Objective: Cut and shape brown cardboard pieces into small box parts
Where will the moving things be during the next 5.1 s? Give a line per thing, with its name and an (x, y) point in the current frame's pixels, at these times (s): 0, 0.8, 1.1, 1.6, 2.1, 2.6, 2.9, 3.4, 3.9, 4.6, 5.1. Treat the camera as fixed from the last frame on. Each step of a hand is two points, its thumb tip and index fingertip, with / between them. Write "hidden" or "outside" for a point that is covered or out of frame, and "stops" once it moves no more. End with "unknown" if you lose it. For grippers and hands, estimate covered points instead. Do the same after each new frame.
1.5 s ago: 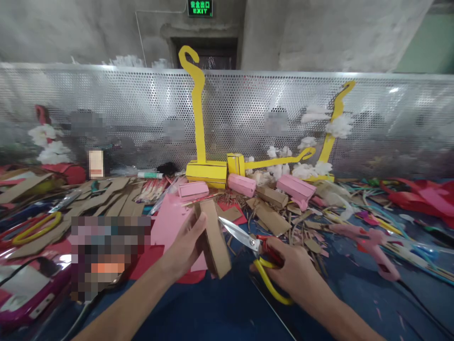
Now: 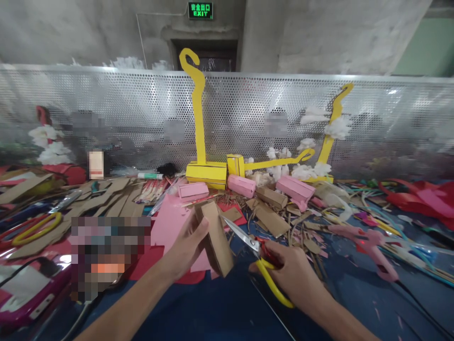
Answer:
folded brown cardboard box: (216, 239) (212, 240) (208, 239) (200, 239) (202, 232) (203, 219) (206, 223) (211, 229) (220, 245) (218, 257) (216, 266)
scissors with red and yellow handles: (260, 250) (262, 242) (261, 242) (265, 238) (281, 233) (275, 243) stops
flat brown cardboard sheet: (231, 215) (231, 215) (231, 215) (231, 215) (231, 215) (231, 215) (223, 217) (225, 173) hidden hidden (244, 242)
left hand: (208, 217)/(214, 206) (223, 221)/(220, 212) (221, 221)/(216, 209) (211, 210)/(213, 221) (215, 213)/(208, 215) (217, 222)/(207, 210) (222, 229)/(214, 215) (228, 238)/(220, 223) (238, 253)/(231, 231) unknown
right hand: (252, 261)/(272, 268) (256, 253)/(271, 256) (255, 255)/(271, 257) (259, 248)/(269, 252) (286, 237)/(285, 233) (252, 238)/(251, 239) (226, 219)/(224, 210) (234, 193)/(231, 191) (248, 226)/(246, 218) (237, 254)/(232, 239) (254, 231)/(250, 209)

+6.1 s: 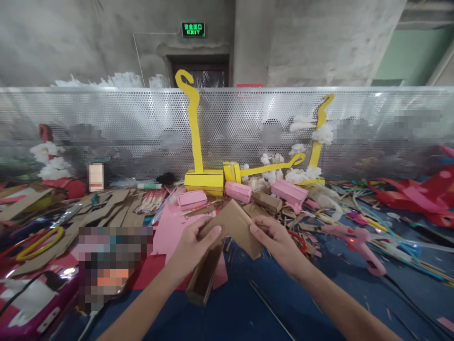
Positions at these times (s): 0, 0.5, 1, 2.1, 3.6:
scissors with red and yellow handles: (270, 240) (270, 238) (263, 226) (252, 240) (240, 247)
flat brown cardboard sheet: (233, 225) (214, 207) (195, 204) (188, 207) (193, 212)
left hand: (219, 226)/(221, 224) (209, 220)/(206, 214) (204, 216)/(189, 203) (206, 215)/(206, 213) (218, 226)/(217, 227)
right hand: (253, 222)/(247, 225) (282, 245)/(276, 234) (274, 229)/(274, 221) (248, 253)/(247, 243) (233, 272)/(244, 259)

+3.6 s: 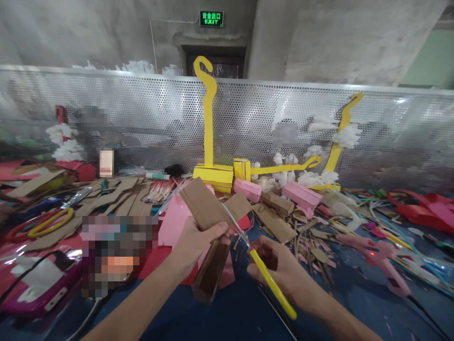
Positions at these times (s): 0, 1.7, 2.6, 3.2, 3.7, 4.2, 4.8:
folded brown cardboard box: (211, 270) (211, 270) (211, 270) (211, 270) (211, 270) (217, 251) (224, 225)
scissors with red and yellow handles: (251, 248) (248, 253) (287, 224) (291, 220) (289, 234) stops
flat brown cardboard sheet: (206, 207) (210, 215) (204, 216) stops
small brown cardboard square: (238, 206) (246, 211) (246, 211) (246, 217) (245, 222) (260, 227) (261, 231)
left hand: (230, 224)/(228, 225) (229, 225)/(230, 228) (202, 205)/(202, 186) (248, 205)/(249, 197) (244, 219)/(243, 225) unknown
right hand: (244, 274)/(255, 262) (241, 278)/(256, 262) (263, 227)/(268, 229) (269, 228)/(271, 230) (263, 233)/(258, 223) (271, 223)/(268, 226) (270, 232)/(271, 236)

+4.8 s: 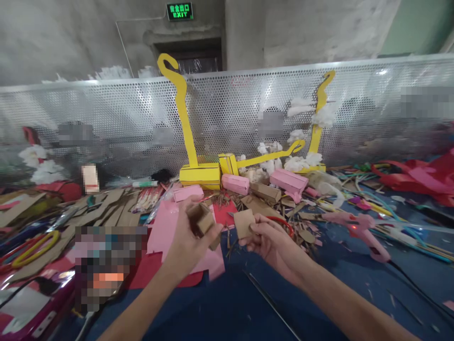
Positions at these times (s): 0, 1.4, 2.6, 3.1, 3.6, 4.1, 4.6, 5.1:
folded brown cardboard box: (203, 224) (200, 270) (210, 253) (214, 253) (214, 251) (217, 256) (222, 240) (209, 244)
small brown cardboard square: (244, 224) (230, 255) (200, 207) (213, 215) (209, 212) (220, 215) (246, 220) (254, 224)
black and silver pen: (272, 305) (272, 305) (260, 284) (295, 268) (271, 222) (237, 220) (268, 203) (273, 204)
left hand: (219, 225)/(205, 203) (221, 249)/(232, 241) (216, 221)/(205, 212) (224, 228)/(211, 214) (224, 227)/(211, 215) (227, 234)/(217, 212) (236, 246)/(229, 225) (216, 233)/(205, 206)
right hand: (249, 224)/(253, 227) (238, 256)/(247, 258) (277, 296)/(262, 288) (285, 265)/(279, 266) (256, 222)/(253, 220) (228, 216)/(221, 216) (250, 209)/(245, 208) (257, 209)/(252, 210)

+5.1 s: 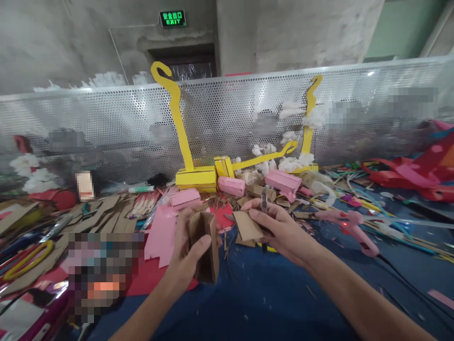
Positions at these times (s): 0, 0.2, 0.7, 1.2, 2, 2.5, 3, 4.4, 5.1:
folded brown cardboard box: (204, 246) (211, 243) (198, 244) (222, 244) (220, 250) (219, 248) (225, 253) stops
small brown cardboard square: (248, 225) (248, 225) (248, 222) (239, 229) (237, 236) (233, 237) (223, 222) (233, 232) (234, 231)
black and silver pen: (265, 205) (264, 205) (263, 207) (259, 211) (253, 216) (253, 217) (256, 210) hidden hidden
left hand: (210, 236)/(200, 209) (225, 245)/(209, 218) (189, 214)/(205, 215) (225, 253)/(221, 221) (224, 253)/(233, 239) (224, 253)/(233, 238) (224, 244)/(221, 223) (233, 259)/(236, 232) (232, 259)/(234, 232)
right hand: (249, 210)/(245, 211) (251, 210)/(245, 211) (251, 210)/(246, 211) (245, 214)/(242, 214) (240, 222)/(237, 225) (239, 222)/(237, 223) (255, 204)/(250, 209) (258, 233)/(244, 245) (252, 227)/(244, 244)

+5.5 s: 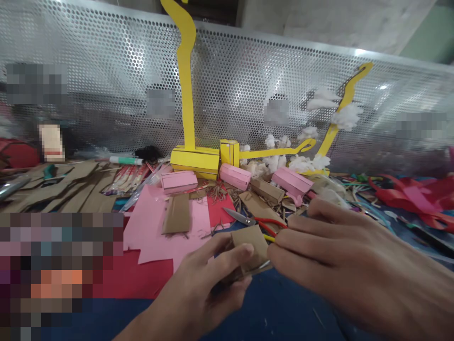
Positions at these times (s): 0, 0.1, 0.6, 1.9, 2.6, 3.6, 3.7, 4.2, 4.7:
folded brown cardboard box: (234, 273) (234, 273) (234, 272) (228, 270) (229, 272) (225, 277) (214, 278) (239, 271) (238, 270)
small brown cardboard square: (250, 247) (250, 247) (251, 249) (246, 244) (247, 248) (210, 202) (210, 202) (239, 242) (245, 247)
black and silver pen: (267, 265) (267, 264) (272, 263) (327, 229) (284, 242) (289, 236) (287, 231) (319, 249) (357, 300)
left hand: (238, 278)/(253, 252) (238, 278)/(253, 253) (237, 277)/(254, 252) (236, 273)/(246, 252) (238, 278)/(249, 254) (208, 224)/(211, 209) (203, 221)/(220, 223) (228, 266)/(241, 245) (229, 267)/(247, 248)
right hand: (283, 248)/(268, 267) (285, 248)/(271, 269) (291, 253)/(284, 273) (306, 237)/(300, 225) (257, 271)/(246, 230) (287, 219)/(272, 205) (279, 222)/(268, 208) (292, 228)/(289, 227) (302, 261)/(300, 266)

